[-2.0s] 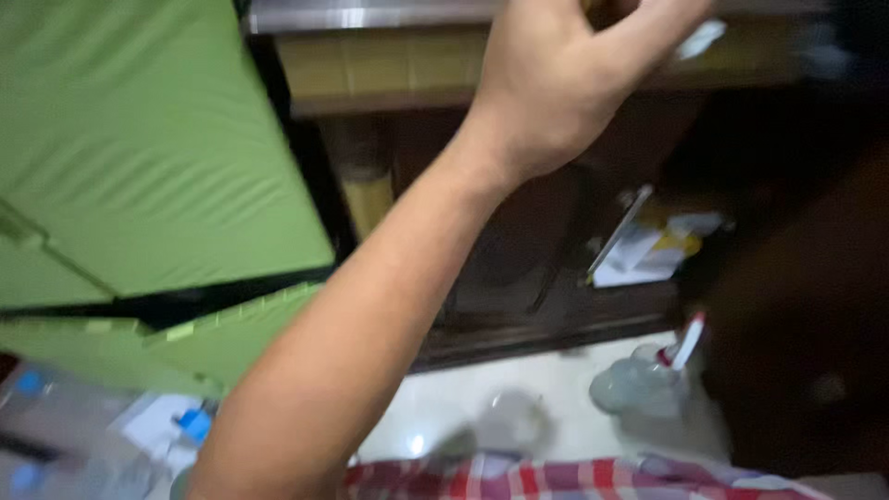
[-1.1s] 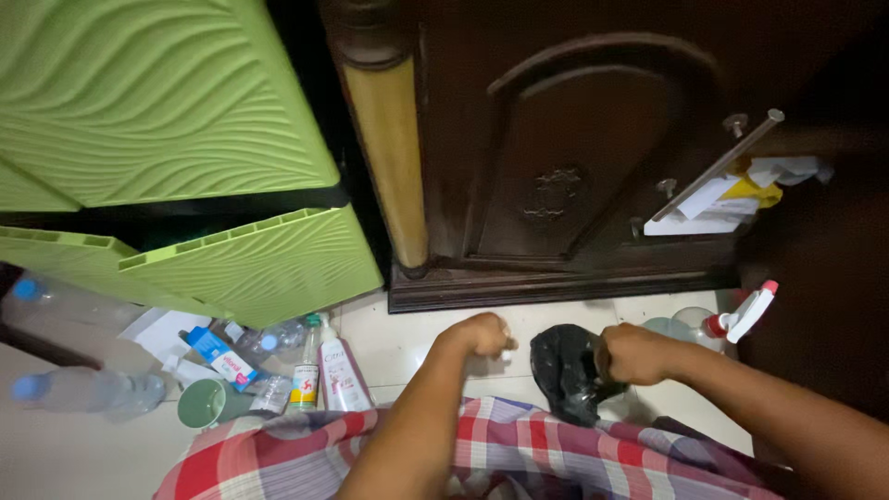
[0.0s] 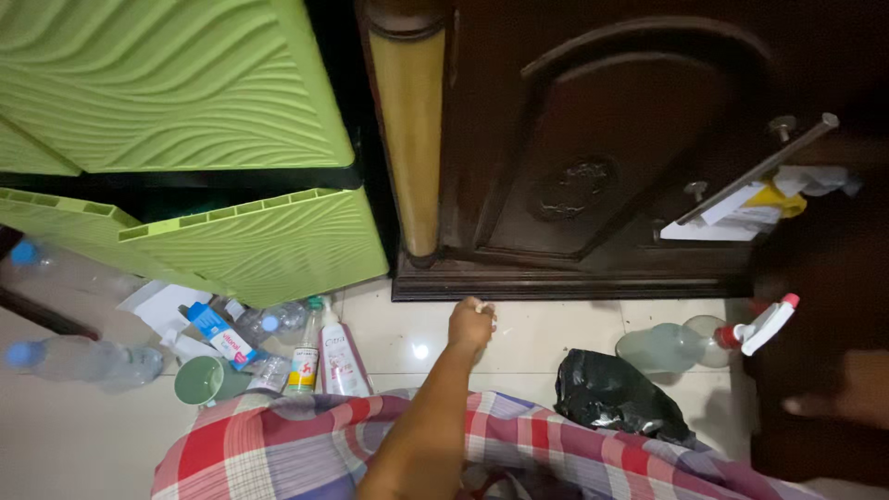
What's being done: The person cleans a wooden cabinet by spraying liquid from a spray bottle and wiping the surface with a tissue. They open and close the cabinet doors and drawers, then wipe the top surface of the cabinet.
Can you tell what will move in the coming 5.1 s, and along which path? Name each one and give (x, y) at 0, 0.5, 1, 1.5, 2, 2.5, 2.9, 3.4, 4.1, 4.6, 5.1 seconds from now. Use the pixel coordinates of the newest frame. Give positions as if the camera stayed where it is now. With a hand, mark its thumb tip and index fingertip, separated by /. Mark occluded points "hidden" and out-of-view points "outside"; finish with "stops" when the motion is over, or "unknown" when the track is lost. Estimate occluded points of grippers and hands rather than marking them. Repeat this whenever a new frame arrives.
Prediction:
small crumpled white tissue: (483, 308) (445, 302) (448, 285) (436, 285) (447, 270) (468, 265) (500, 266) (520, 277) (541, 288) (459, 205) (459, 219)
clear spray bottle with red and white trigger: (681, 344) (650, 347) (588, 351) (629, 375) (640, 359) (676, 331) (696, 321) stops
left hand: (494, 308)/(494, 314) (445, 297)/(445, 302) (438, 279)/(442, 279) (424, 280)/(428, 280) (452, 274)/(445, 267) (468, 269)/(468, 264) (501, 275)/(504, 270) (513, 279)/(518, 274) (527, 283)/(525, 279) (483, 271)/(499, 264) (460, 283)/(471, 276)
right hand: (758, 391)/(763, 349) (653, 352)/(659, 300) (567, 350)/(548, 314) (587, 362)/(572, 336) (629, 352)/(602, 308) (695, 308)/(700, 265) (720, 302)/(742, 274) (735, 323)/(754, 286) (538, 290)/(537, 280) (463, 214)/(466, 202) (462, 231)/(468, 238)

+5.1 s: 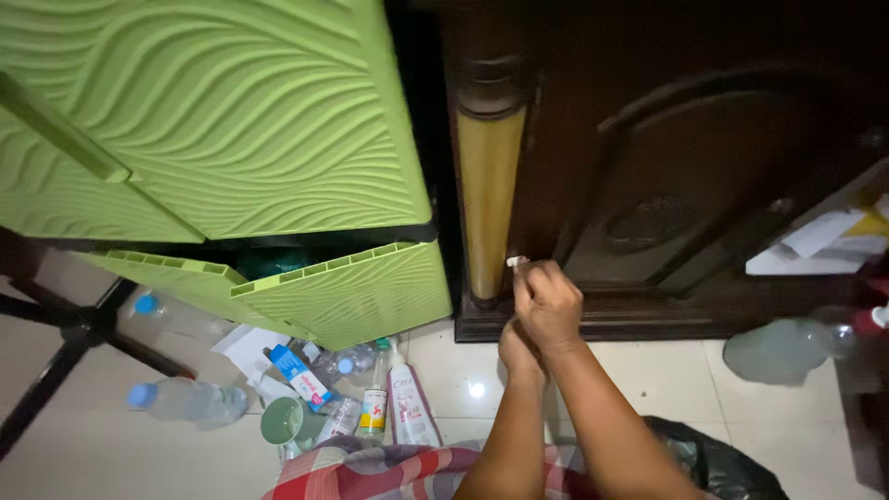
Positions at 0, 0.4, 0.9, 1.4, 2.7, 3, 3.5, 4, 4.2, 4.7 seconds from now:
small crumpled white tissue: (515, 261) (516, 303) (539, 261) (528, 286) (480, 318) (465, 306) hidden hidden hidden hidden
left hand: (516, 319)/(528, 311) (505, 301)/(491, 312) (510, 290)/(471, 290) (471, 306)/(470, 290) (471, 318)/(479, 318) (462, 308)/(459, 307) (470, 305)/(466, 283) (472, 308)/(469, 303) (476, 314)/(472, 304) (476, 310)/(474, 310)
right hand: (519, 272)/(525, 279) (520, 309)/(521, 305) (548, 275)/(551, 271) (533, 291)/(537, 296) (488, 319)/(486, 316) (501, 324)/(499, 320) (516, 330)/(511, 327) (514, 326)/(510, 323) (516, 327)/(512, 324) (523, 324)/(517, 322)

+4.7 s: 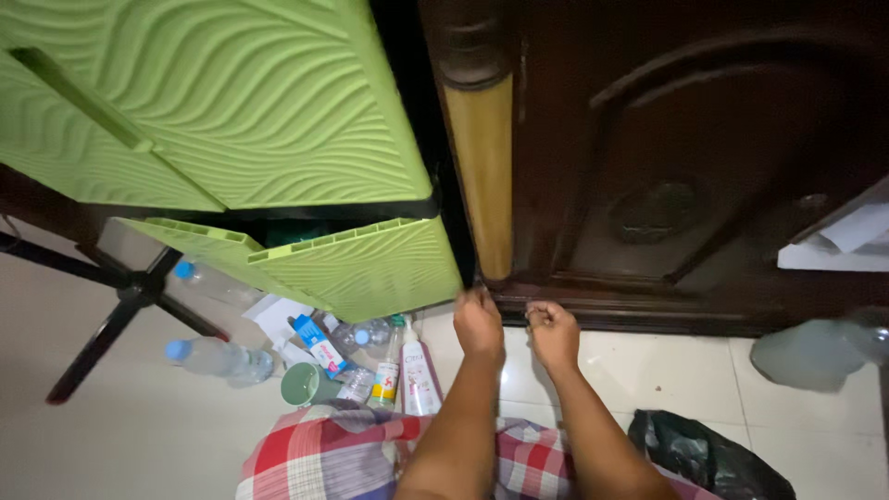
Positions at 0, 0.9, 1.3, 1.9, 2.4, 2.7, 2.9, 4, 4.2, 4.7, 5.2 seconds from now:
small crumpled white tissue: hidden (486, 293) (520, 295) (580, 297) (637, 309) (665, 312) (673, 311) (711, 308) (698, 309) stops
left hand: (484, 291)/(483, 292) (493, 294)/(490, 293) (523, 299)/(521, 299) (587, 307)/(585, 302) (641, 316)/(640, 312) (673, 325)/(668, 321) (668, 318)/(665, 316) (609, 311)/(614, 291) (609, 314)/(615, 293) (597, 309)/(602, 292) (591, 305)/(597, 289)
right hand: (532, 309)/(526, 307) (540, 311)/(536, 310) (567, 313)/(565, 308) (615, 326)/(616, 314) (665, 338)/(672, 327) (669, 331)/(665, 318) (671, 328)/(669, 314) (711, 311)/(716, 312) (696, 307)/(700, 309) (572, 309)/(575, 306) (691, 310)/(693, 310)

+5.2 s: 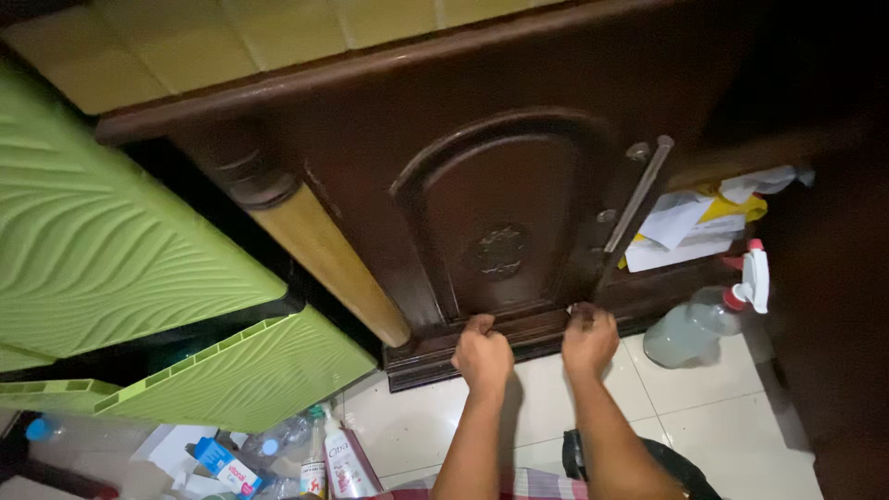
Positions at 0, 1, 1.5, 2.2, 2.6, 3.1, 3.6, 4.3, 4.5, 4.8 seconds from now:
small crumpled white tissue: (574, 308) (530, 320) (538, 321) (540, 294) (516, 302) (542, 306) (546, 287) (562, 211) (556, 245) (546, 285)
left hand: (487, 335)/(490, 318) (519, 327)/(521, 317) (511, 329)/(510, 324) (484, 311)/(492, 313) (487, 318)/(492, 313) (465, 318)/(477, 315) (458, 320)/(478, 322) (465, 323)/(480, 322) (470, 324)/(480, 322) (475, 329)/(481, 323)
right hand: (573, 313)/(576, 313) (539, 326)/(537, 319) (547, 322)/(550, 315) (540, 290)/(548, 295) (517, 299)/(521, 297) (546, 307)/(545, 304) (549, 289)/(554, 286) (563, 220)/(565, 209) (553, 254)/(558, 248) (544, 289)/(548, 291)

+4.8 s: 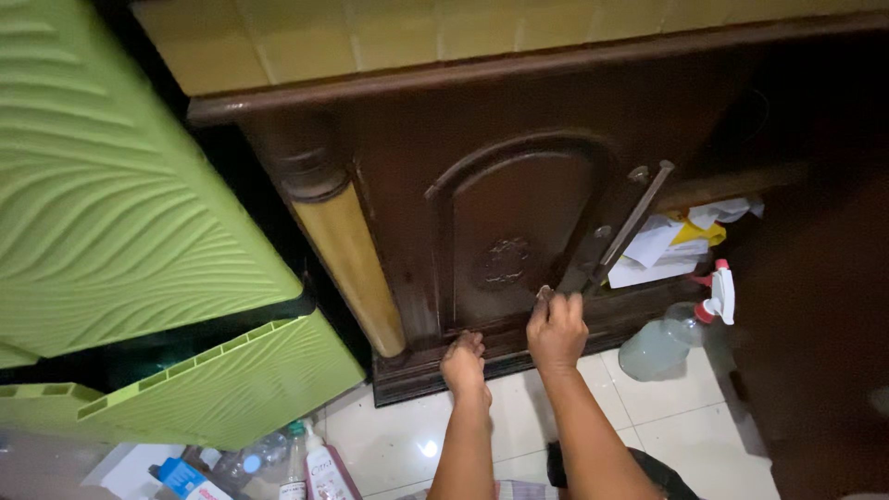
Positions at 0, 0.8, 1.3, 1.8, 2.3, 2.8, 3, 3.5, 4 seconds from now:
small crumpled white tissue: (543, 292) (518, 281) (526, 285) (528, 307) (583, 291) (572, 289) (572, 320) (597, 309) (600, 323)
left hand: (467, 335)/(472, 329) (479, 328)/(479, 339) (475, 325)/(480, 335) (475, 325)/(481, 331) (477, 329)/(478, 334) (472, 334)/(474, 344) (474, 333)/(478, 344) (477, 333)/(482, 347) (474, 329)/(476, 352)
right hand: (541, 295)/(544, 297) (526, 294)/(529, 286) (530, 287)/(528, 281) (542, 312)/(543, 307) (586, 298)/(590, 295) (573, 300)/(580, 297) (585, 324)/(587, 318) (600, 313)/(602, 307) (603, 322)/(600, 316)

